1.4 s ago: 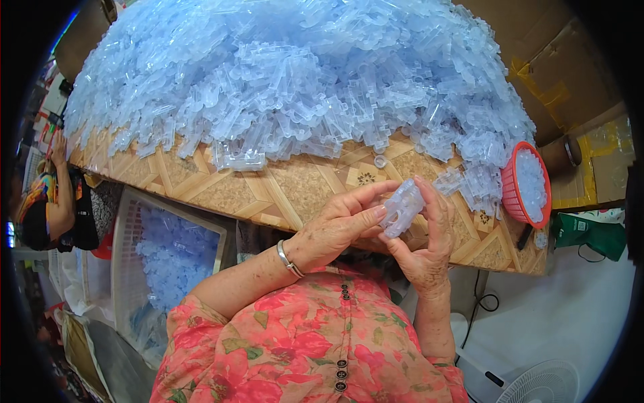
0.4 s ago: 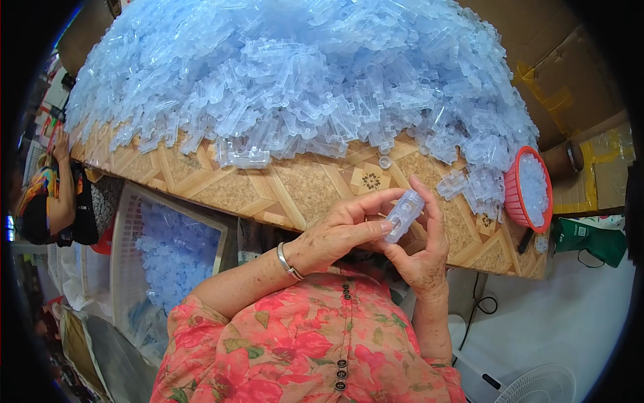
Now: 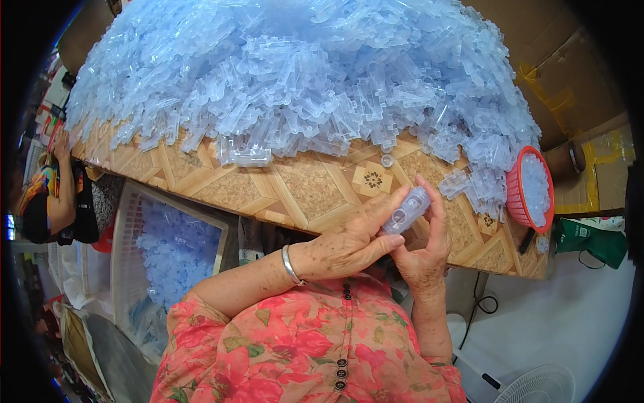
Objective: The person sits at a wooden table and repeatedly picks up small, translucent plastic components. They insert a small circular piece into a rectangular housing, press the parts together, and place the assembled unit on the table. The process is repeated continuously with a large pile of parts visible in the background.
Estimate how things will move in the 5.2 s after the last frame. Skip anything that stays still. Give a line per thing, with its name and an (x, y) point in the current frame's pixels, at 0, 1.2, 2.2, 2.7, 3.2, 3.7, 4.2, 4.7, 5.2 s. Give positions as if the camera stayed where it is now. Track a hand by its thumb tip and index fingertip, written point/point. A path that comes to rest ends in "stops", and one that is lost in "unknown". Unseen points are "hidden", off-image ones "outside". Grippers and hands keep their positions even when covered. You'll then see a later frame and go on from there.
translucent plastic housing: (406, 211) (384, 204) (383, 204) (382, 204) (382, 206) (384, 204) (387, 214) (387, 215) (325, 208)
small round plastic cap: (387, 160) (387, 160) (426, 192) (427, 184) hidden hidden hidden hidden hidden
left hand: (397, 240)/(407, 184) (376, 214)/(377, 191) (373, 216)/(376, 188) (373, 216)/(379, 189) (374, 219)/(380, 193) (374, 215)/(375, 184) (385, 201)/(391, 197) (383, 209)/(393, 200) (312, 212)/(322, 189)
right hand: (380, 231)/(426, 183) (398, 212)/(401, 186) (426, 201)/(431, 185) (423, 195)/(429, 180) (384, 213)/(390, 197) (398, 207)/(413, 189) (389, 201)/(389, 204) (385, 206)/(388, 208) (395, 200)/(393, 193)

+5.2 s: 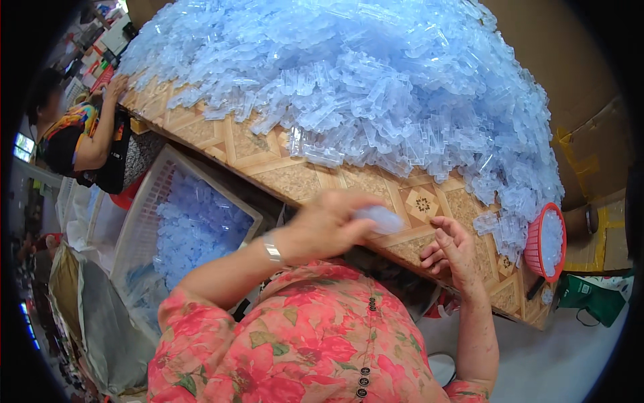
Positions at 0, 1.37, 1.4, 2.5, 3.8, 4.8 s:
clear plastic housing shell: (323, 155) (377, 206) (380, 206) (426, 221) (437, 237) (437, 236)
left hand: (367, 219)/(380, 201) (362, 218)/(361, 205) (365, 219)/(365, 202) (403, 233)/(435, 193) (422, 251)/(444, 215) (418, 247)/(441, 212)
right hand: (436, 227)/(432, 222) (432, 238)/(428, 228) (431, 238)/(428, 228) (421, 246)/(433, 223) (471, 182)/(484, 167) (510, 205)/(518, 191)

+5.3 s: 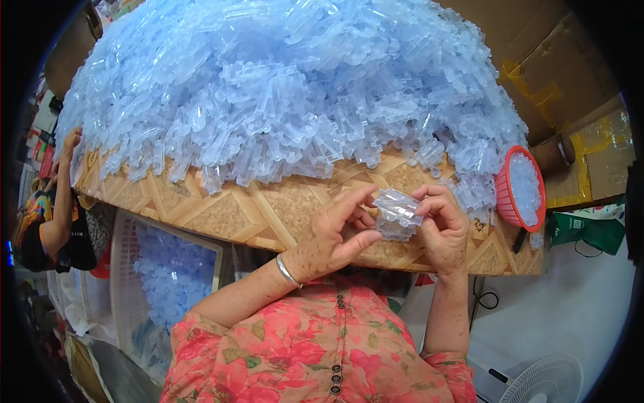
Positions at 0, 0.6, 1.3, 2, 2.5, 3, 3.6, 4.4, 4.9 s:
clear plastic housing shell: (394, 230) hidden hidden (393, 227) (426, 217) (430, 220) stops
clear plastic housing shell: (397, 207) (377, 216) (364, 214) (426, 219) hidden hidden hidden hidden hidden
clear plastic housing shell: hidden hidden hidden hidden hidden (423, 160) (425, 172) (375, 222) (386, 214)
left hand: (373, 236)/(373, 187) (369, 229)/(367, 192) (356, 216)/(364, 178) (368, 233)/(373, 191) (367, 231)/(373, 194) (365, 227)/(373, 197) (366, 229)/(374, 195) (358, 212)/(365, 185) (369, 236)/(376, 198)
right hand: (421, 218)/(414, 209) (404, 223)/(394, 210) (365, 237)/(372, 229) (409, 228)/(425, 215) (418, 227)/(424, 204) (419, 173)/(432, 142) (413, 186)/(425, 156) (370, 241)/(361, 235) (387, 225)/(365, 240)

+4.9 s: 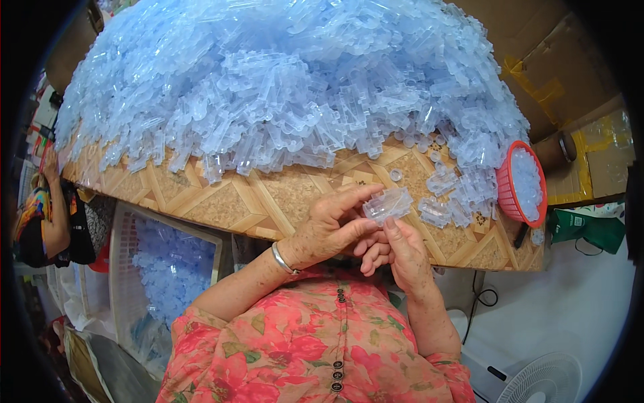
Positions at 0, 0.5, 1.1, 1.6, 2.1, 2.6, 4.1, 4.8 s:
left hand: (371, 227)/(377, 189) (370, 228)/(382, 197) (374, 227)/(385, 204) (373, 223)/(384, 194) (361, 212)/(371, 183) (336, 179)/(363, 173) (362, 210)/(375, 176) (365, 217)/(378, 181)
right hand: (388, 216)/(366, 231) (387, 233)/(397, 211) (414, 153)/(438, 122) (403, 135)/(426, 100) (382, 218)/(410, 179) (444, 204)/(465, 183) (363, 230)/(384, 171) (365, 230)/(383, 174)

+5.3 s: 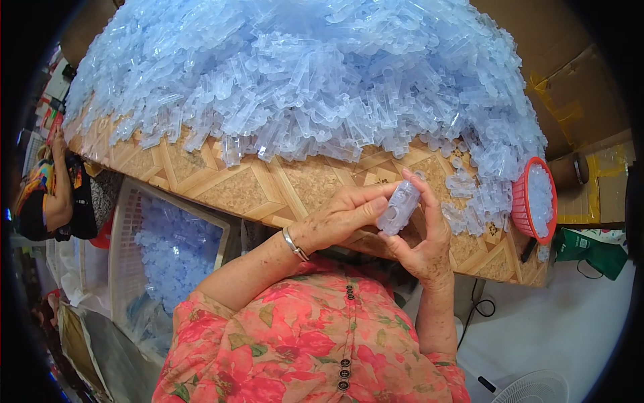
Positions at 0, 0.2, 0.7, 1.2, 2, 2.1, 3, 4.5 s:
left hand: (388, 209)/(404, 184) (387, 203)/(404, 186) (391, 213)/(407, 185) (390, 221)/(403, 185) (389, 220)/(402, 183) (390, 218)/(402, 183) (390, 223)/(402, 183) (397, 233)/(410, 187)
right hand: (382, 233)/(411, 175) (380, 234)/(410, 176) (380, 231)/(411, 173) (380, 236)/(409, 173) (379, 232)/(409, 173) (379, 232)/(410, 173) (378, 230)/(413, 175) (375, 223)/(423, 180)

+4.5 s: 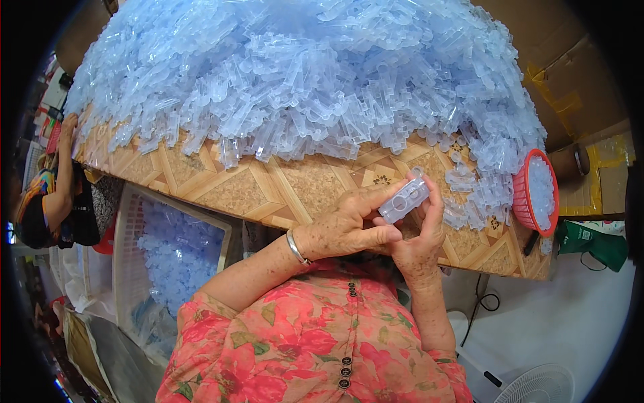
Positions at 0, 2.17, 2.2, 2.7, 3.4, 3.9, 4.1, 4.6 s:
translucent plastic housing: (404, 200) (401, 215) (402, 215) (402, 215) (403, 215) (401, 213) (404, 213) (404, 219)
small round plastic cap: hidden (419, 187) (420, 187) (403, 214) (404, 213) hidden hidden hidden
left hand: (397, 230)/(409, 182) (391, 231)/(396, 204) (391, 231)/(396, 204) (392, 229)/(397, 201) (394, 226)/(402, 197) (401, 221)/(408, 200) (404, 213)/(417, 198) (397, 218)/(415, 204)
right hand: (375, 220)/(422, 175) (426, 186)/(426, 175) (426, 187)/(426, 175) (414, 222)/(421, 205) (406, 223)/(414, 200) (411, 215)/(407, 207) (404, 212)/(401, 208) (397, 217)/(398, 213)

